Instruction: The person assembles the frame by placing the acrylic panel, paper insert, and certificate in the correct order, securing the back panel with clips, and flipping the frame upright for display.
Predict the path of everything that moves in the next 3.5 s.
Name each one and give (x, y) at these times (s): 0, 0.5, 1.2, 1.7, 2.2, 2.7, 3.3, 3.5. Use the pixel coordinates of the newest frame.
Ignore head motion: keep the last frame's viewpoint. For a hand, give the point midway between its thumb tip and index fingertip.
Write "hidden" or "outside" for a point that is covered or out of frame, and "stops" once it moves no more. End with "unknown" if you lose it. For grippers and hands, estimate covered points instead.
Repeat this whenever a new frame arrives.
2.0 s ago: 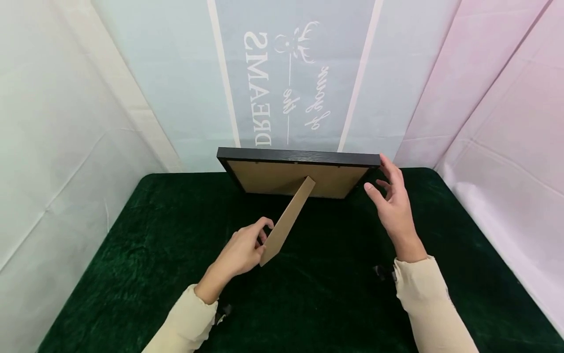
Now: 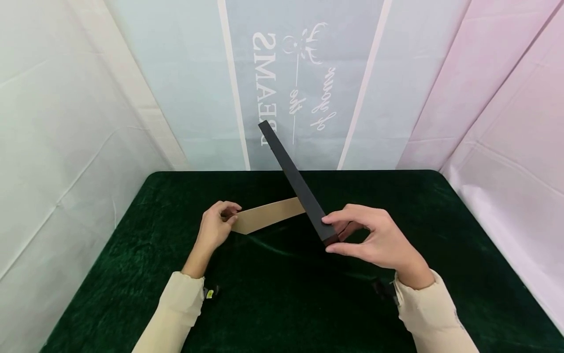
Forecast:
black picture frame with certificate and stand: (300, 188) (301, 186) (302, 184) (302, 186) (304, 185) (301, 186) (290, 194) (288, 196)
left hand: (240, 213) (237, 212) (241, 211) (288, 221) (340, 222) (326, 221) (276, 214) (265, 209)
right hand: (334, 239) (330, 237) (327, 234) (339, 227) (348, 218) (349, 212) stops

